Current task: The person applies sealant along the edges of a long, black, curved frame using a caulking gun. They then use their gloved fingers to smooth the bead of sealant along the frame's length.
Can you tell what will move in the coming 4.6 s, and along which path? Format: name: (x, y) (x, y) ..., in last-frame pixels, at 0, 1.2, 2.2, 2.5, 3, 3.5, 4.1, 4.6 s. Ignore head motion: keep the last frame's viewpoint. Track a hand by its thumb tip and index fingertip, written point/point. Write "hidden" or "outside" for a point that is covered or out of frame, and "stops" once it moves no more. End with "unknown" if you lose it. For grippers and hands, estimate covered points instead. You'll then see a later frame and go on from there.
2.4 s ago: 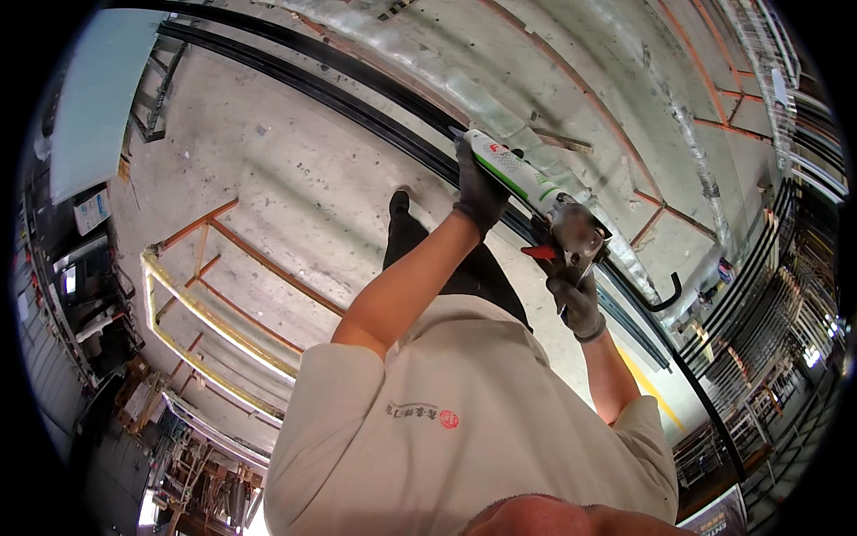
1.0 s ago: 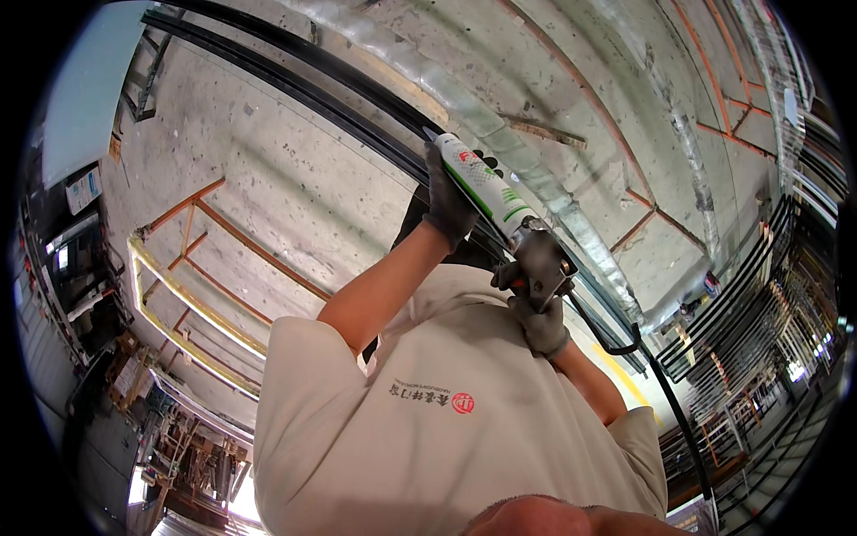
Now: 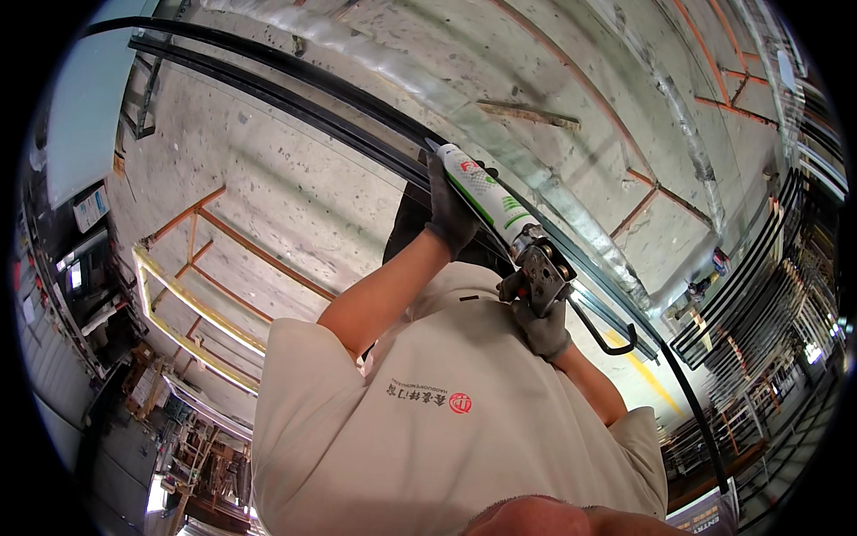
caulking gun with white and green sealant cartridge: (516, 230) (564, 275) (595, 305) (605, 314) (621, 332) (629, 345) (641, 356) (648, 363)
left hand: (428, 155)/(469, 156) (498, 201)/(528, 210) (548, 240)/(569, 245) (561, 250)/(579, 257) (586, 265)/(593, 288) (604, 283)/(606, 303) (621, 301)/(621, 317) (633, 313)/(632, 328)
right hand: (519, 305)/(512, 285) (554, 334)/(553, 326) (587, 353)/(588, 349) (597, 358)/(598, 353) (618, 372)/(611, 370) (624, 384)/(616, 378) (636, 389)/(629, 386) (641, 393)/(634, 390)

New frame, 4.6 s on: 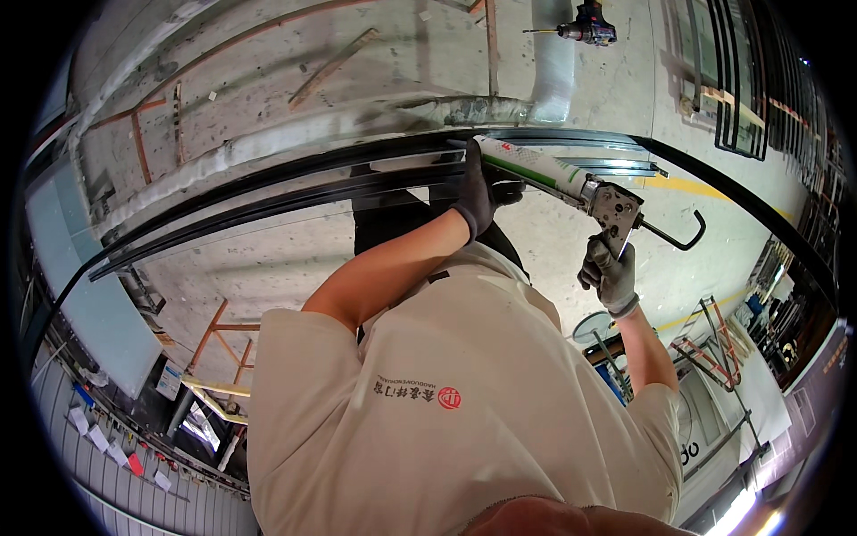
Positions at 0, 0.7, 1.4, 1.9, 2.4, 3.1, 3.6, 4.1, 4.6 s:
caulking gun with white and green sealant cartridge: (576, 186) (621, 187) (647, 192) (649, 196) (631, 193) (650, 175) (653, 180) (646, 192) (650, 188)
left hand: (468, 140)/(512, 158) (522, 138)/(557, 159) (552, 138)/(584, 161) (559, 140)/(588, 163) (542, 147)/(572, 141) (551, 147)/(572, 139) (552, 146)/(576, 138) (550, 142)/(577, 140) (541, 140)/(570, 138)
right hand: (596, 246)/(589, 247) (639, 240)/(633, 250) (659, 246)/(649, 232) (659, 262)/(651, 218) (647, 249)/(643, 226) (667, 239)/(652, 200) (671, 243)/(655, 211) (673, 247)/(660, 219) (669, 249)/(659, 204)

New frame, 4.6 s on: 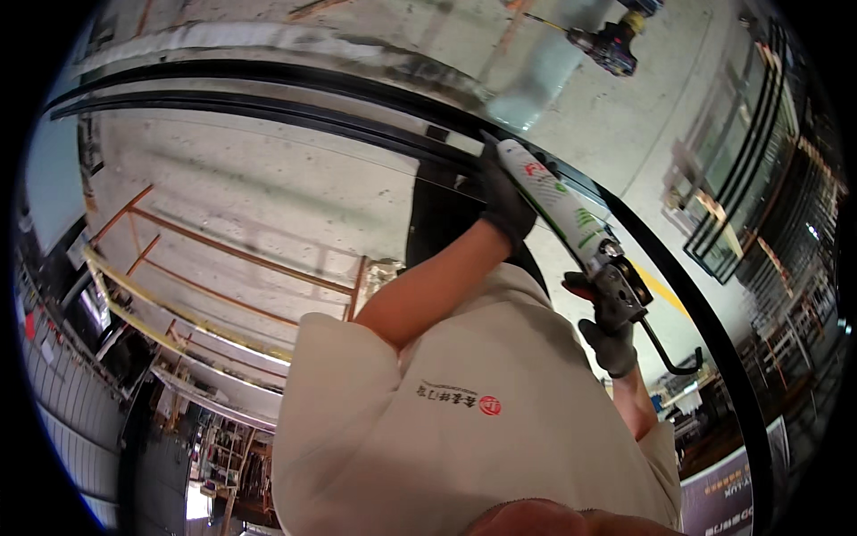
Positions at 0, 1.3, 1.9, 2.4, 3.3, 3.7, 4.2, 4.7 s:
caulking gun with white and green sealant cartridge: (593, 249) (565, 227) (559, 220) (551, 212) (542, 206) (544, 207) (553, 214) (568, 223)
left hand: (488, 138)/(524, 150) (437, 124)/(476, 124) (434, 123)/(471, 121) (426, 117)/(463, 113) (419, 115)/(456, 109) (423, 116)/(459, 112) (433, 121)/(469, 118) (451, 128)/(488, 129)
right hand: (584, 328)/(595, 273) (573, 315)/(565, 261) (570, 311)/(562, 251) (561, 298)/(556, 252) (560, 298)/(546, 249) (562, 298)/(547, 251) (569, 303)/(555, 260) (578, 310)/(565, 271)

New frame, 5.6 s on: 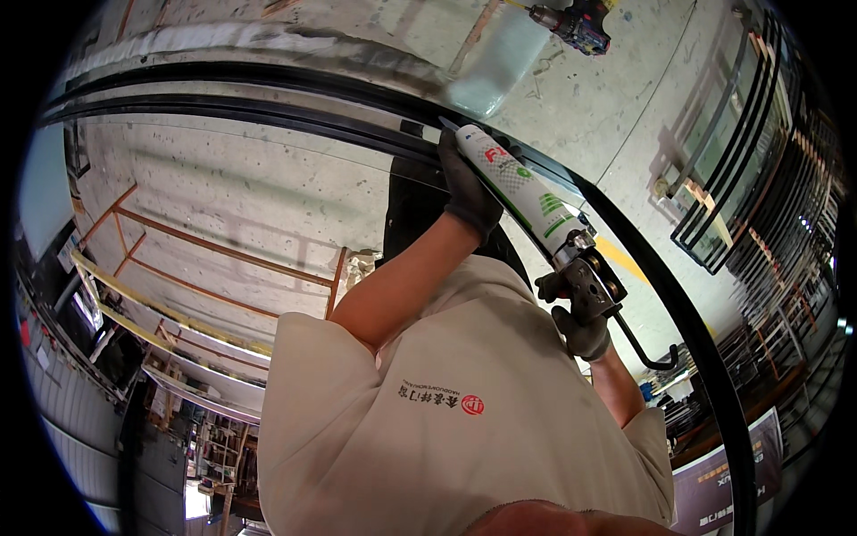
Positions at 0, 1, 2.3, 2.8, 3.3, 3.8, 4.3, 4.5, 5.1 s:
caulking gun with white and green sealant cartridge: (560, 233) (591, 261) (608, 291) (609, 299) (608, 307) (598, 310) (587, 311) (582, 307) (571, 291)
left hand: (446, 129)/(484, 134) (500, 153)/(532, 164) (547, 177)/(575, 194) (562, 186)/(585, 205) (573, 192)/(592, 214) (572, 196)/(595, 220) (576, 199)/(596, 224) stops
right hand: (562, 316)/(556, 272) (579, 325)/(578, 307) (586, 347)/(586, 331) (582, 352)/(584, 339) (578, 360)/(577, 345) (564, 365)/(569, 354) (560, 361)/(564, 358) (553, 361)/(562, 353) (544, 349)/(558, 338)

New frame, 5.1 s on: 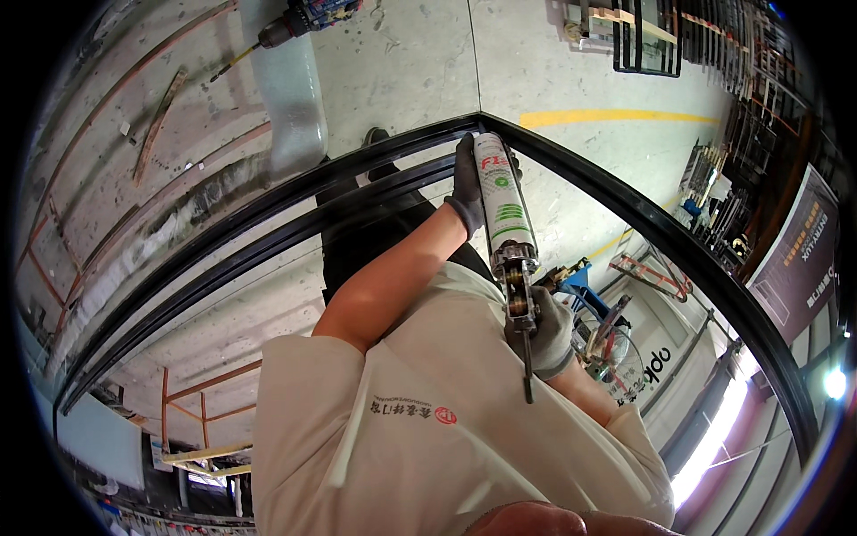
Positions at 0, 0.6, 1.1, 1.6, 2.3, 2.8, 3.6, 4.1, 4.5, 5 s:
caulking gun with white and green sealant cartridge: (512, 237) (472, 233) (458, 218) (480, 217) (510, 225) (519, 232) (591, 291) (655, 364) (699, 425) (729, 489)
left hand: (467, 131)/(505, 148) (460, 130)/(497, 152) (458, 119)/(490, 141) (456, 127)/(490, 155) (500, 194)/(514, 154) (501, 190)/(515, 154) (547, 243)/(585, 193) (601, 294)/(654, 252) (648, 353)/(712, 318) (693, 416)/(757, 392)
right hand: (514, 314)/(521, 296) (462, 323)/(487, 270) (473, 320)/(486, 264) (475, 306)/(495, 267) (492, 318)/(504, 277) (491, 317)/(502, 281) (544, 381)/(556, 351) (593, 445)/(601, 424) (636, 502)/(652, 468) outside/(678, 523)

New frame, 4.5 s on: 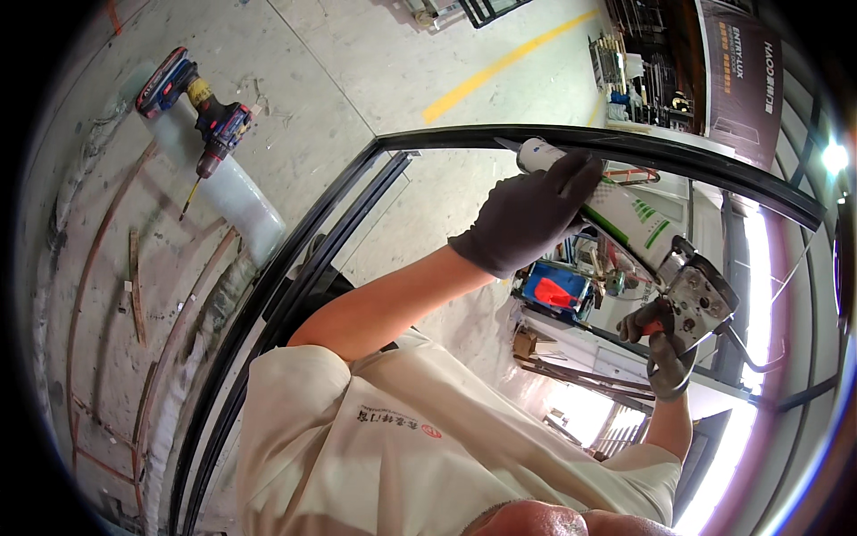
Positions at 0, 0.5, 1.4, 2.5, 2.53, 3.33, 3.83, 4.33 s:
caulking gun with white and green sealant cartridge: (656, 248) (731, 280) (816, 359) hidden hidden (806, 419) (636, 268) (480, 176)
left hand: (576, 223)/(596, 167) (646, 244)/(678, 190) (785, 283)/(807, 259) unknown
right hand: (654, 339)/(651, 307) (739, 374)/(716, 339) (790, 463)/(789, 408) unknown

